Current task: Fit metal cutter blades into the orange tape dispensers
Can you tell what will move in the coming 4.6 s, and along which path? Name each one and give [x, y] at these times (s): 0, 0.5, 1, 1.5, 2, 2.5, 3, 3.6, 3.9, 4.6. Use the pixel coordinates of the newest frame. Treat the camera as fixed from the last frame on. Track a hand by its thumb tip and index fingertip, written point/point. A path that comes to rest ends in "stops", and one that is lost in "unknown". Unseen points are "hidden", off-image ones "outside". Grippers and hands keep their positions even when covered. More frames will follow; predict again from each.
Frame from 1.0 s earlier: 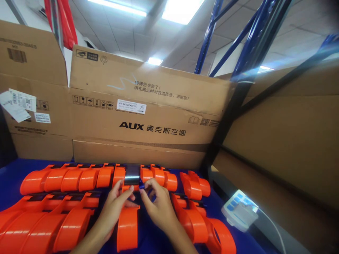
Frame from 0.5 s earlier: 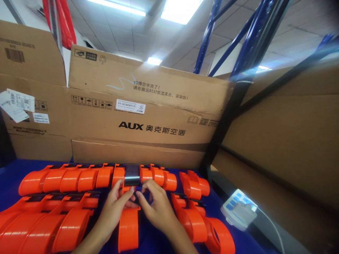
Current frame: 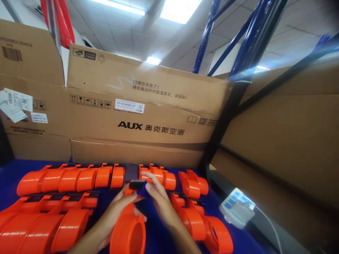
orange tape dispenser: [129, 222] [131, 222] [128, 222] [120, 207] [123, 214] [125, 209] [140, 197] [139, 196] [133, 189] [126, 183]
left hand: [138, 190]/[138, 184] [140, 192]/[142, 182] [135, 185]/[139, 182] [117, 173]/[126, 175] [123, 176]/[131, 178] [122, 176]/[130, 176] [125, 181]/[124, 175] [124, 183]/[122, 173] [127, 184]/[122, 169] [128, 185]/[119, 169]
right hand: [148, 181]/[143, 173] [141, 188]/[142, 179] [144, 181]/[144, 182] [129, 213]/[129, 202] [145, 185]/[145, 183] [139, 183]/[134, 178] [145, 185]/[143, 173] [143, 189]/[142, 175] [139, 196]/[142, 173] [139, 199]/[139, 178]

